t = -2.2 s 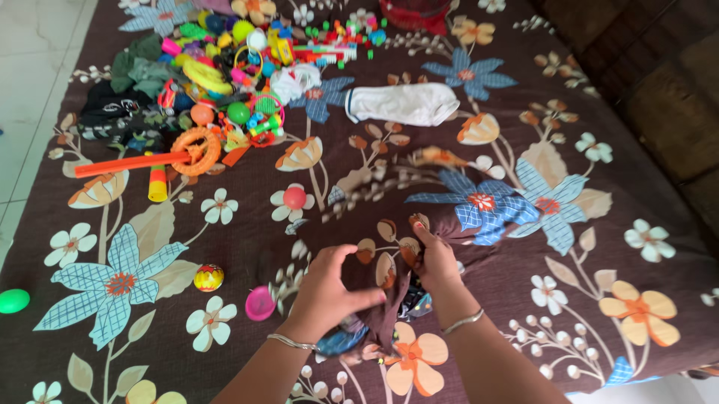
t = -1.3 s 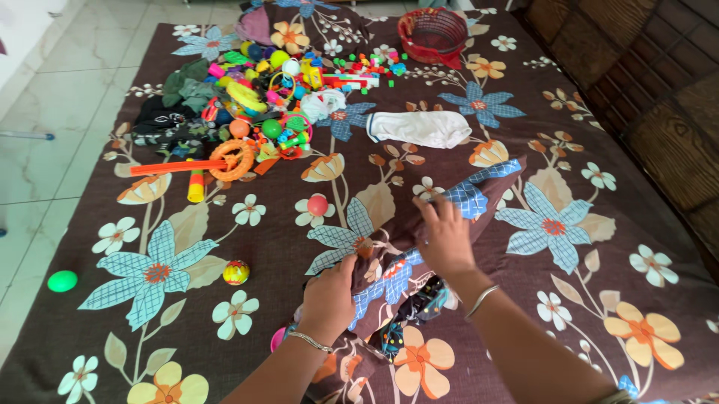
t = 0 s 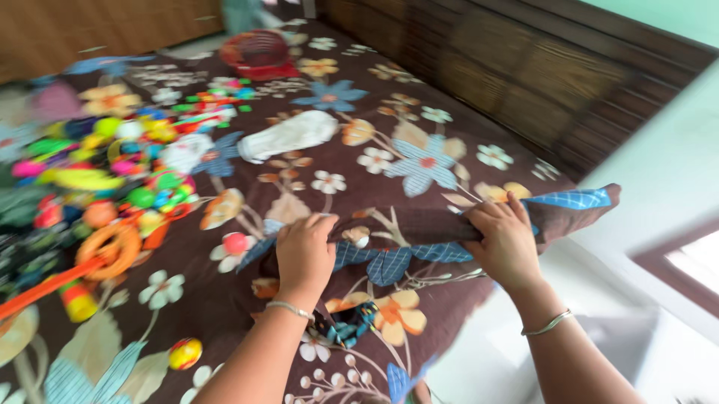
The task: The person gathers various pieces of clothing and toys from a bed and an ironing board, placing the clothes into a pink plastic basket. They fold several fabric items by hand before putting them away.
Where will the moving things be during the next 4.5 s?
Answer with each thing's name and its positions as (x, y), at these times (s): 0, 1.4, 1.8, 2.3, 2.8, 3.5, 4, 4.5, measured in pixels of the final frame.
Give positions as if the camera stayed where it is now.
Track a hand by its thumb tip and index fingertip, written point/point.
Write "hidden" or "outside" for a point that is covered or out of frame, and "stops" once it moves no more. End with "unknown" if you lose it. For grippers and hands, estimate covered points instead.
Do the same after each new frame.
brown floral pillowcase: (413, 238) outside outside outside outside outside outside outside
left hand: (328, 240)/(335, 217) outside outside outside outside outside outside outside
right hand: (465, 245)/(466, 221) outside outside outside outside outside outside outside

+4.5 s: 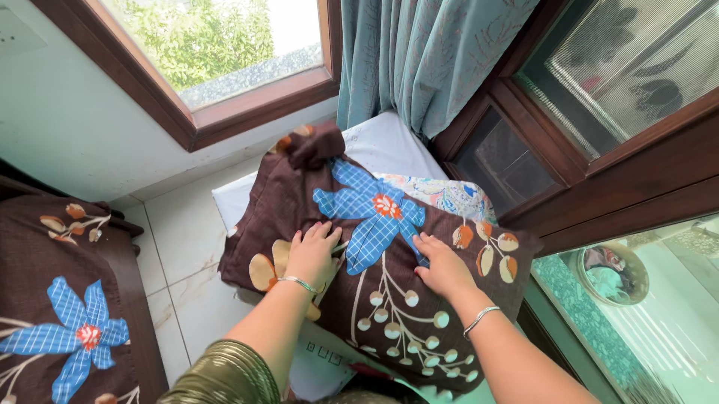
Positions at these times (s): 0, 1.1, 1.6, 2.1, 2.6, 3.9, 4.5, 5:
brown floral pillowcase: (376, 256) (350, 398) stops
left hand: (336, 262)/(338, 228) outside/(36, 379) outside outside outside outside unknown
right hand: (418, 273)/(416, 238) (184, 369)/(169, 359) outside outside outside outside unknown

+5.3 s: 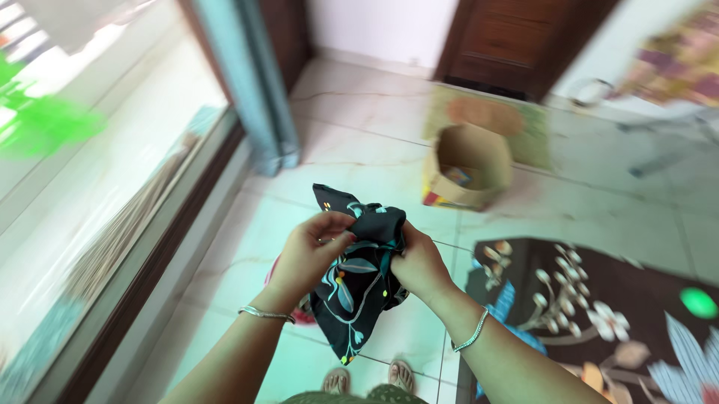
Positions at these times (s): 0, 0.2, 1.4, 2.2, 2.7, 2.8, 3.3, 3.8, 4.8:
black leaf-print garment: (357, 267) (339, 270) (301, 269) (301, 269) (302, 261) (302, 265) (317, 256) (344, 185) (635, 237)
pink plastic bucket: (288, 294) (288, 294) (288, 294) (288, 294) (296, 251) (296, 254) (313, 247) (342, 184) (633, 247)
left hand: (350, 239)/(353, 225) (300, 242)/(303, 236) (227, 266)/(231, 264) (262, 265)/(253, 268) (265, 281)/(247, 283) (267, 286)/(256, 282) (272, 272)/(258, 268) (267, 194)/(268, 199) (573, 176)/(568, 167)
right hand: (385, 253)/(381, 226) (364, 250)/(358, 228) (307, 250)/(309, 240) (327, 241)/(334, 225) (341, 250)/(344, 247) (341, 251)/(346, 245) (359, 244)/(362, 229) (407, 203)/(415, 179) outside

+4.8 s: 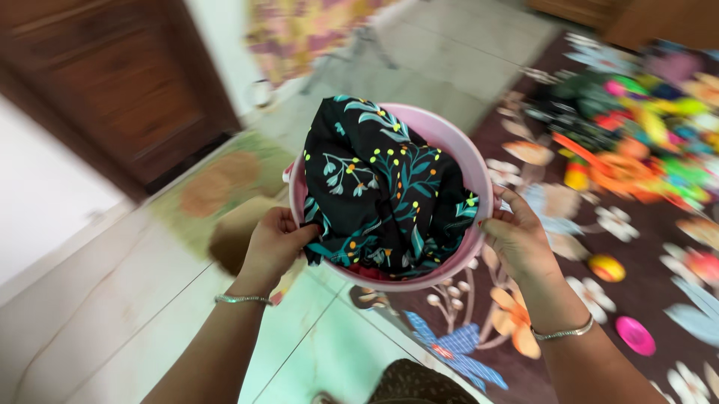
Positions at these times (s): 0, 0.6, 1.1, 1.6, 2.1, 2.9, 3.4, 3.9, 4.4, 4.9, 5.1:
black leaf-print garment: (384, 191) (526, 213) (550, 222) (526, 184) stops
pink plastic bucket: (391, 200) (513, 241) (533, 262) (584, 274) stops
left hand: (315, 228)/(304, 222) (463, 211)/(449, 204) (484, 200)/(475, 180) (378, 65)/(381, 65) (320, 10)/(322, 10) outside outside outside outside outside outside
right hand: (486, 223)/(488, 190) (606, 277)/(623, 253) (598, 266)/(633, 251) (459, 96)/(459, 92) (389, 18)/(389, 16) outside outside outside outside outside outside

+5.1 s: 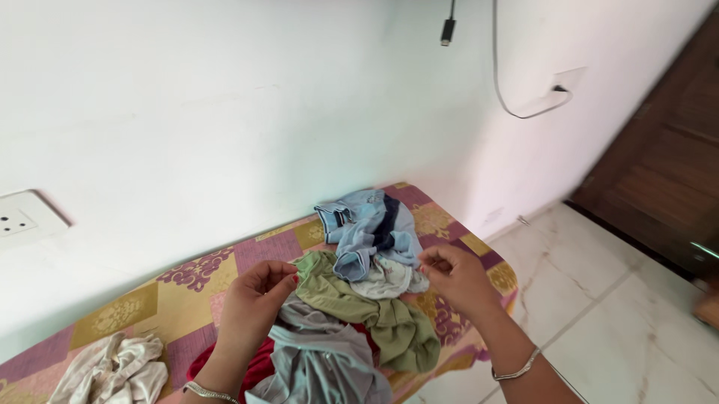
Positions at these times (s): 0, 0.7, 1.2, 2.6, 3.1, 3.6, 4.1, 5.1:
light blue and navy shirt: (368, 228) (348, 228) (371, 230) outside hidden hidden hidden hidden
small pale grey cloth: (390, 278) (390, 278) (390, 278) outside hidden hidden hidden hidden
left hand: (291, 278)/(292, 273) (310, 277)/(307, 274) (351, 282)/(345, 277) outside unknown
right hand: (423, 268)/(420, 259) (370, 263)/(360, 245) (416, 213)/(413, 212) (307, 356)/(290, 350) unknown

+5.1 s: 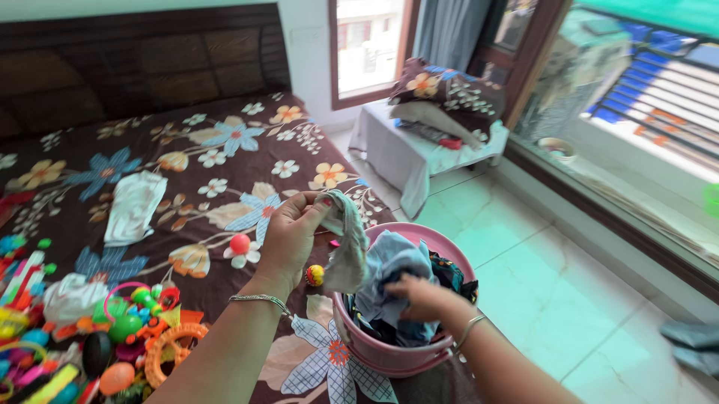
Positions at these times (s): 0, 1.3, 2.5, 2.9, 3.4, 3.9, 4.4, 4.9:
light blue and navy shirt: (395, 281) (371, 295) stops
small pale grey cloth: (347, 241) (380, 276) (381, 249) stops
left hand: (323, 200)/(329, 201) (319, 229)/(326, 229) outside outside outside outside outside outside
right hand: (407, 319)/(388, 289) (393, 312)/(369, 285) (126, 386)/(112, 385) outside outside outside outside outside

